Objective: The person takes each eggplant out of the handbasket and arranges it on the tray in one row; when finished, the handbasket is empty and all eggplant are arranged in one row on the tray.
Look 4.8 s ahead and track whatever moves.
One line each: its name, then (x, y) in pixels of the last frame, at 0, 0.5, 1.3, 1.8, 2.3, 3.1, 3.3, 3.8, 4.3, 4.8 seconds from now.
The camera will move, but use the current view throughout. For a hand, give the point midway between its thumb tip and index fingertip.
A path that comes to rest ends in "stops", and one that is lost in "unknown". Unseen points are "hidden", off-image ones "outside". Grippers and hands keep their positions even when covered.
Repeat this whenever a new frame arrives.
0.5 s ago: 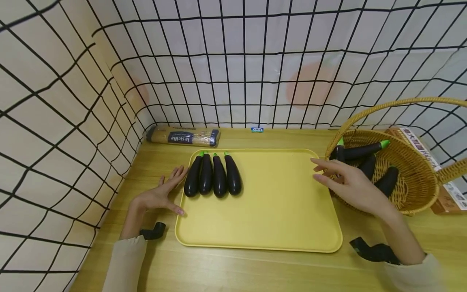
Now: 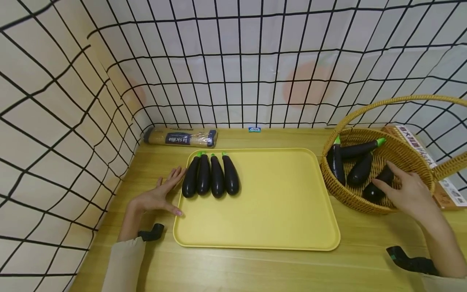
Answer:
dark purple eggplant: (378, 185) (376, 184) (376, 176) (376, 174) (379, 173) (379, 188) (359, 195) (271, 179) (245, 173) (245, 172)
right hand: (383, 169) (382, 173) (385, 169) (383, 168) (386, 165) (384, 180) (360, 185) (272, 173) (247, 169) (248, 169)

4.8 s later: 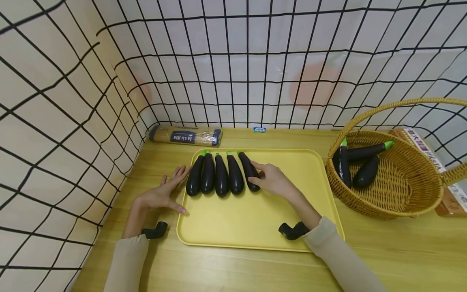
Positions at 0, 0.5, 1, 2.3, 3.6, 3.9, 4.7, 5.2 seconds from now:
dark purple eggplant: (344, 165) (344, 165) (344, 165) (344, 165) (346, 163) (345, 162) (351, 164) (363, 176)
right hand: (253, 169) (251, 170) (252, 170) (350, 165) (349, 159) (348, 159) (357, 162) (368, 175)

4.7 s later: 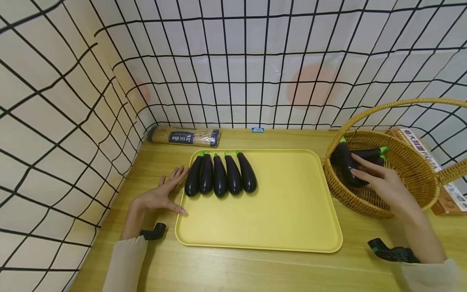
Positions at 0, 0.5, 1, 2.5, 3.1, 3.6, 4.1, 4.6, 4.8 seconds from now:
dark purple eggplant: (348, 164) (359, 176) (337, 195) (262, 172) stops
right hand: (354, 161) (365, 174) (343, 191) (266, 169) (264, 167) (263, 168) (262, 170) (263, 171) (273, 169)

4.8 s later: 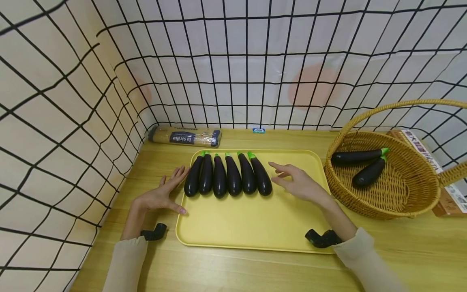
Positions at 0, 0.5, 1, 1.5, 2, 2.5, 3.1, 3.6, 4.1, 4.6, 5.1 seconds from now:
dark purple eggplant: (369, 174) (369, 174) (368, 174) (372, 176) (376, 178) (377, 179) (380, 182) (374, 195) (306, 180) (277, 171) (274, 174)
right hand: (274, 170) (347, 162) (378, 166) (381, 168) (381, 171) (381, 172) (388, 173) (379, 183) (309, 172) (280, 165) (276, 168)

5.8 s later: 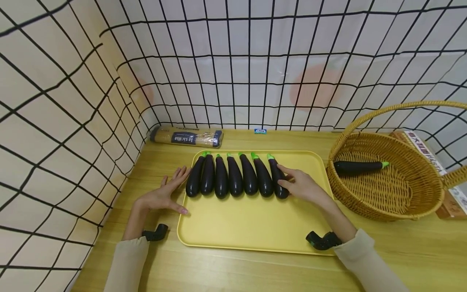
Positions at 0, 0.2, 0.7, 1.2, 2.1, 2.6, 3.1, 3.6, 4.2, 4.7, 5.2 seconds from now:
right hand: (280, 172) (280, 171) (281, 169) (317, 159) (354, 162) (353, 164) (351, 165) (348, 167) (355, 164) (358, 164) (364, 163)

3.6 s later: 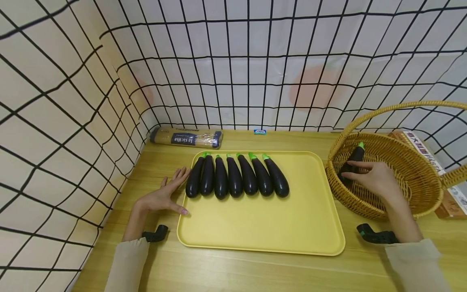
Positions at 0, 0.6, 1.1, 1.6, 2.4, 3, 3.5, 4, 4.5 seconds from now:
dark purple eggplant: (352, 164) (350, 162) (353, 166) (360, 165) (375, 183) (306, 178) (293, 175) stops
right hand: (347, 167) (354, 165) (357, 164) (363, 163) (379, 182) (306, 177) (293, 174) stops

